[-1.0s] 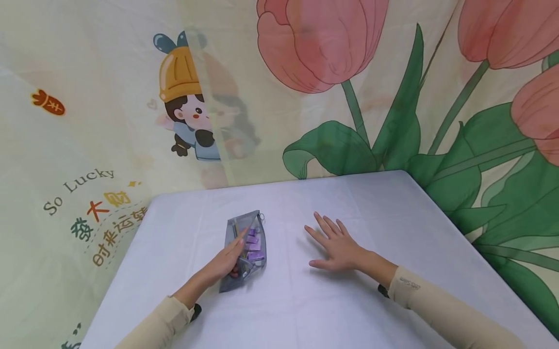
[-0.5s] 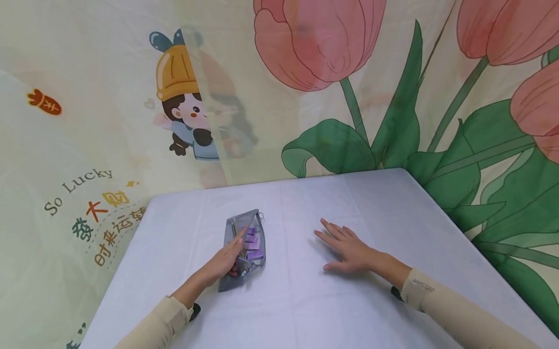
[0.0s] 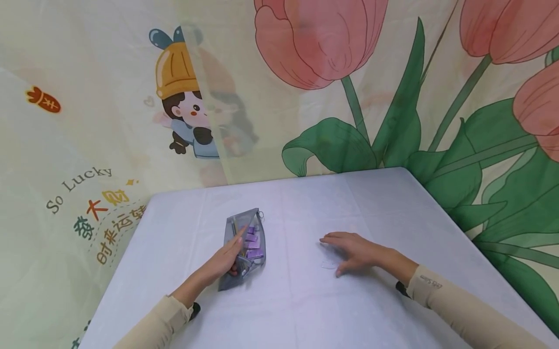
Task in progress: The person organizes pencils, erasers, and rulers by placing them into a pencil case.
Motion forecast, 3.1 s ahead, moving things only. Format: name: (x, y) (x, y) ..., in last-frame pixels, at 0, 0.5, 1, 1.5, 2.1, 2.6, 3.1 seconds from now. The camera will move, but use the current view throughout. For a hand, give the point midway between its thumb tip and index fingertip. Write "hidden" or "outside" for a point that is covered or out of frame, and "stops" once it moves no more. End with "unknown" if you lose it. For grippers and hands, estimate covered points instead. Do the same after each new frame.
clear plastic protractor: (335, 252) (340, 254) (343, 255) (325, 249) (276, 237) (252, 241) (248, 246)
right hand: (326, 258) (335, 260) (342, 263) (318, 247) (265, 230) (249, 240) (246, 242)

